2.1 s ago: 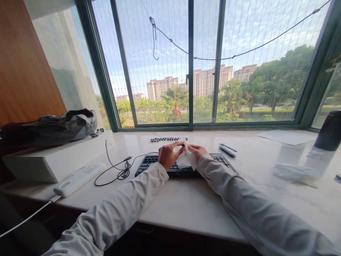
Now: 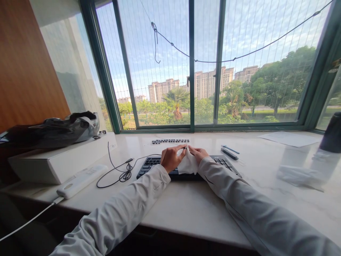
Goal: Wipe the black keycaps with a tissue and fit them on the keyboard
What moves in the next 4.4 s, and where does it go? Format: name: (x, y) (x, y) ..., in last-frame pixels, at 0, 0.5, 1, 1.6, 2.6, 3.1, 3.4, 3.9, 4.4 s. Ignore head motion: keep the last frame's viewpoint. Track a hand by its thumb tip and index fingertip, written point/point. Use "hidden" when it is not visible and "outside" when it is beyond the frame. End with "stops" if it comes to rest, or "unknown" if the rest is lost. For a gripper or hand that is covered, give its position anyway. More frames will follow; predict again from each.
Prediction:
black keycap: (185, 147) (185, 148) (180, 146) (156, 158) (158, 163) hidden hidden hidden hidden
left hand: (186, 150)/(188, 145) (187, 151)/(187, 147) (181, 147)/(180, 143) (157, 159)/(158, 156) (159, 165)/(160, 161) stops
right hand: (186, 146)/(185, 151) (187, 148)/(186, 151) (187, 148)/(188, 150) (185, 149)/(185, 153) (183, 151)/(184, 153) stops

